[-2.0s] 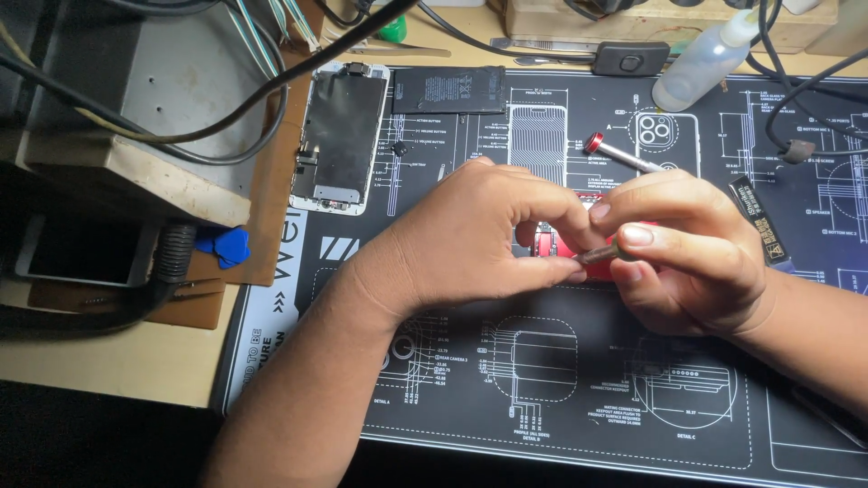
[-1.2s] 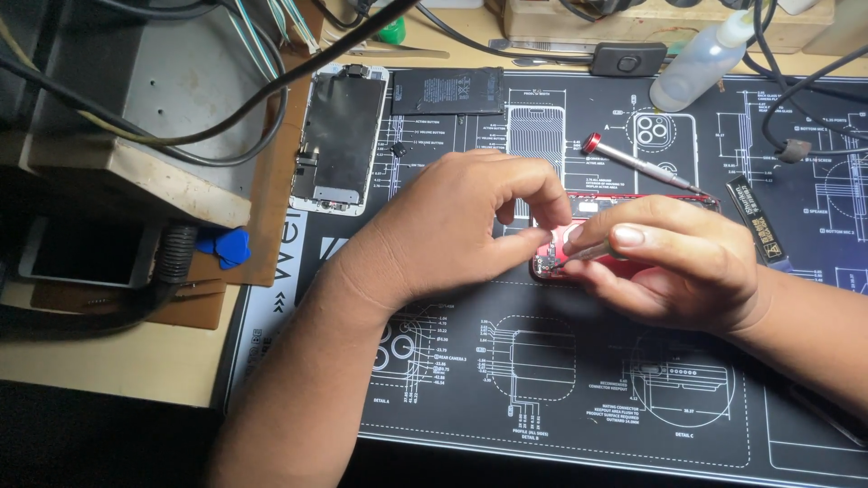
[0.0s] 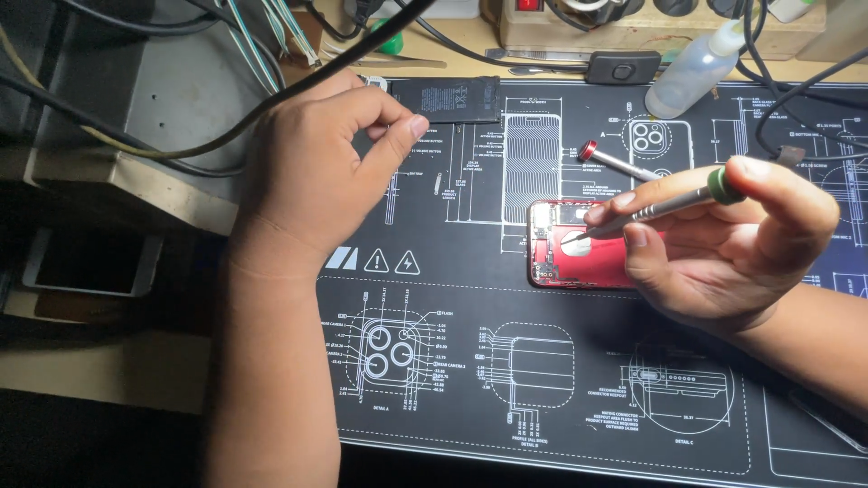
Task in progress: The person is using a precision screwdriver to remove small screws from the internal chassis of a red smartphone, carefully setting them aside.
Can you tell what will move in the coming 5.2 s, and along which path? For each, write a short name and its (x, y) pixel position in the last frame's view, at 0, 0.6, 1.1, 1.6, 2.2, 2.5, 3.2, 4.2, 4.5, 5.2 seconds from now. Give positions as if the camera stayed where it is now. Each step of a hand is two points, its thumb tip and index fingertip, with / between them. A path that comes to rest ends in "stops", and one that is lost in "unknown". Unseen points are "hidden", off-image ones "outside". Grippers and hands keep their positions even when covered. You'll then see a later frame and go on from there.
green-capped precision screwdriver: (655, 210) (643, 209) (640, 214) (635, 214) (634, 215) (638, 216) (630, 226) (574, 184) (693, 128) (672, 146)
left hand: (412, 121)/(395, 146) (470, 167)/(472, 165) (421, 166)/(425, 162) (415, 177)/(427, 177) (410, 158)/(425, 153) (519, 188)/(528, 171) (566, 230)/(580, 211) (547, 190)/(557, 178) (551, 179)/(563, 123) (545, 210)/(545, 210)
right hand: (640, 233)/(744, 182) (630, 232)/(724, 179) (625, 236)/(719, 182) (621, 235)/(707, 178) (619, 234)/(704, 182) (615, 233)/(716, 191) (621, 236)/(676, 176) (606, 183)/(591, 176) (726, 142)/(739, 172) (687, 160)/(709, 162)

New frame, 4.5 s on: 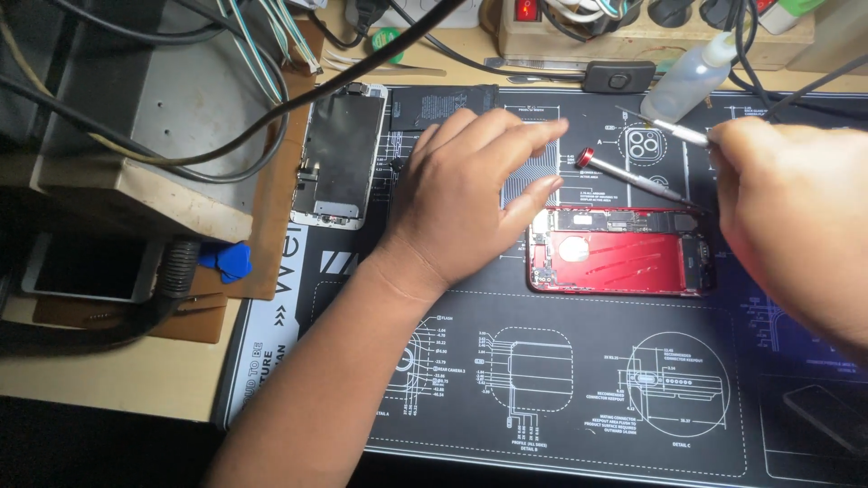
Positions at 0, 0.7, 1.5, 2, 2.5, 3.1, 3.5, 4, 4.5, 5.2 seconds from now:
green-capped precision screwdriver: (689, 134) (672, 148) (681, 152) (682, 156) (680, 158) (674, 157) (679, 166) stops
red-capped precision screwdriver: (640, 183) (640, 183) (640, 183) (640, 183) (640, 183) (640, 183) (622, 176) (633, 153) (650, 212) (594, 213)
left hand: (552, 184)/(563, 129) (545, 214)/(545, 214) (555, 233)/(538, 213) (547, 231)/(527, 230) (546, 228)/(542, 203) (522, 214)/(536, 211) (516, 215)/(532, 214) (538, 309)/(536, 207) (539, 300)/(541, 207) (542, 295)/(546, 209)
right hand: (722, 147)/(734, 177) (683, 165)/(705, 167) (702, 165)/(725, 183) (719, 173)/(728, 185) (711, 183)/(721, 196) (690, 168)/(717, 181) (627, 189)/(643, 179) (644, 152)/(649, 142) (633, 233)/(742, 175) (579, 236)/(646, 185)

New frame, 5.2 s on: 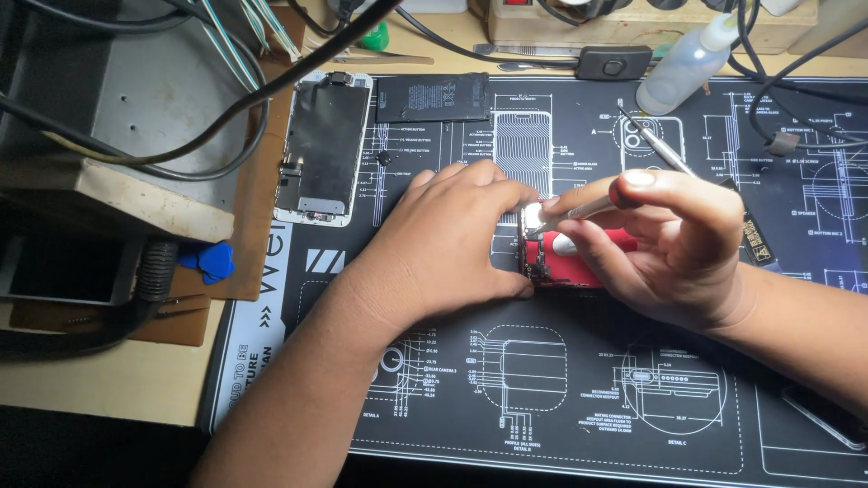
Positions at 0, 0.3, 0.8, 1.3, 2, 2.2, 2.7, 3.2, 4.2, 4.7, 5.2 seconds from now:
red-capped precision screwdriver: (586, 210) (577, 211) (573, 211) (574, 204) (574, 204) (575, 205) (572, 216) (562, 217) (564, 216) (569, 208) (569, 206)
left hand: (534, 294)/(538, 205) (531, 293)/(538, 203) (533, 295)/(538, 206) (535, 295)/(541, 205) (534, 295)/(539, 206) (536, 295)/(538, 203) (530, 293)/(538, 206) (533, 247)/(549, 182) (473, 200)/(535, 200) (473, 188)/(488, 181) (508, 225)/(523, 220)
right hand: (571, 234)/(639, 183) (570, 235)/(614, 186) (572, 232)/(611, 184) (569, 229)/(615, 170) (571, 230)/(615, 171) (570, 229)/(614, 173) (567, 235)/(605, 194) (568, 247)/(593, 201) (573, 242)/(601, 200) (577, 224)/(615, 177) (564, 229)/(609, 176)

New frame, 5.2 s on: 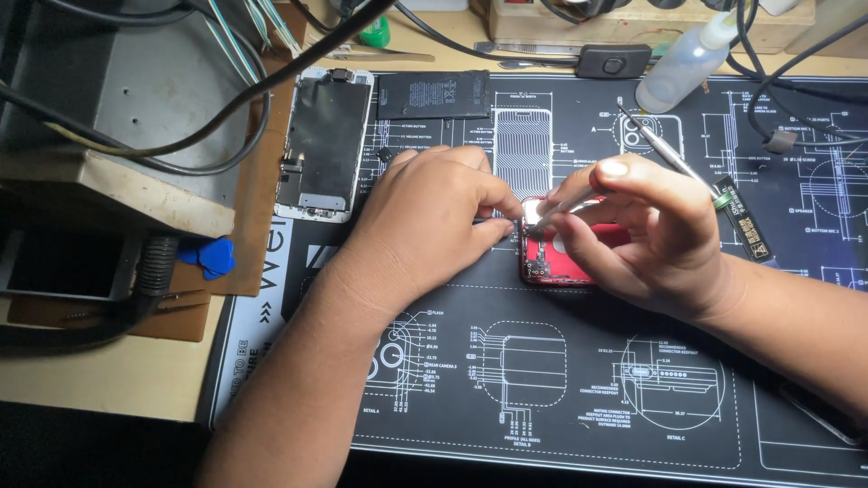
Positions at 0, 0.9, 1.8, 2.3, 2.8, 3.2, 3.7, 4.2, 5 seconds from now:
red-capped precision screwdriver: (570, 202) (586, 193) (630, 178) (631, 176) (575, 195) (574, 193) (565, 195) (556, 212) (566, 210)
left hand: (508, 221)/(523, 216) (526, 224)/(527, 229) (452, 150)/(456, 152) (451, 140)/(458, 145) (521, 225)/(530, 202) (524, 218)/(534, 206) (542, 217)/(570, 196) (567, 239)/(569, 203) (515, 214)/(537, 203)
right hand: (564, 224)/(610, 170) (578, 213)/(645, 157) (612, 192)/(711, 156) (615, 189)/(711, 153) (575, 219)/(626, 161) (568, 218)/(612, 156) (579, 217)/(601, 163) (580, 238)/(591, 196) (573, 218)/(604, 185)

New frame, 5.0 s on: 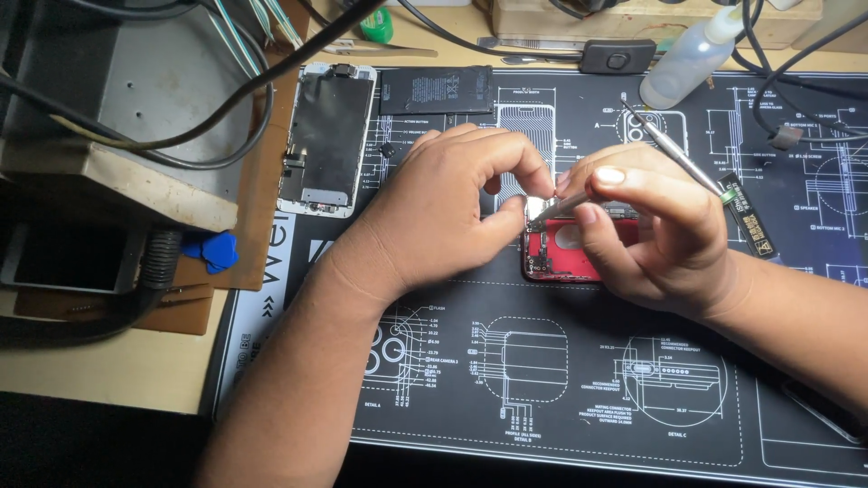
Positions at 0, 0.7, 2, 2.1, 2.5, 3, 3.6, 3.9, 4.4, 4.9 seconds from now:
red-capped precision screwdriver: (568, 205) (575, 191) (576, 189) (578, 188) (590, 185) (597, 180) (588, 175) (587, 170) (604, 162) (655, 160)
left hand: (518, 209)/(539, 198) (509, 203)/(517, 200) (513, 211)/(522, 209) (513, 209)/(527, 212) (517, 219)/(528, 225) (516, 222)/(528, 212) (511, 226)/(523, 211) (512, 226)/(524, 211) (518, 227)/(522, 215) (497, 160)/(492, 157)
right hand: (575, 213)/(607, 180) (568, 218)/(617, 155) (562, 216)/(622, 152) (556, 217)/(621, 158) (574, 210)/(645, 153) (576, 207)/(652, 147) (564, 209)/(629, 136) (565, 208)/(630, 130) (580, 194)/(662, 115) (621, 175)/(747, 135)

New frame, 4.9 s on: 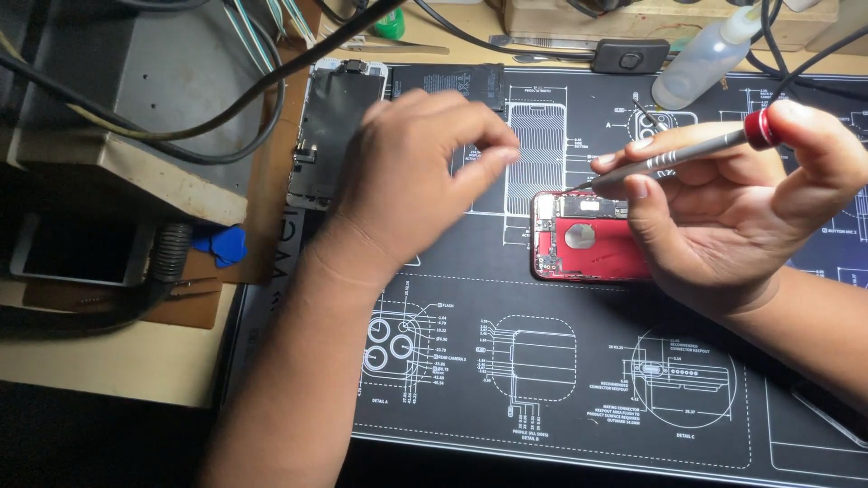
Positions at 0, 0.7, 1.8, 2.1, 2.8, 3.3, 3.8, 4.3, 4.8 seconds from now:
red-capped precision screwdriver: (671, 159) (649, 153) (662, 180) (638, 169) (615, 221) (608, 221) (608, 218) (622, 216) (635, 176)
red smartphone chassis: (621, 237) (621, 237) (620, 238) (613, 235) (603, 233) stops
left hand: (509, 158)/(504, 155) (466, 142)/(479, 129) (540, 287)/(543, 192) (527, 269)/(526, 189) (514, 267)/(532, 178) (516, 267)/(529, 179) (517, 266)/(529, 177) (518, 264)/(529, 174) (512, 210)/(509, 211)
right hand: (635, 174)/(768, 134) (619, 171)/(728, 122) (637, 175)/(639, 174) (630, 173)/(631, 162) (608, 225)/(591, 218) (599, 224)/(589, 216) (596, 221)/(584, 215) (603, 215)/(598, 211) (642, 166)/(634, 167)

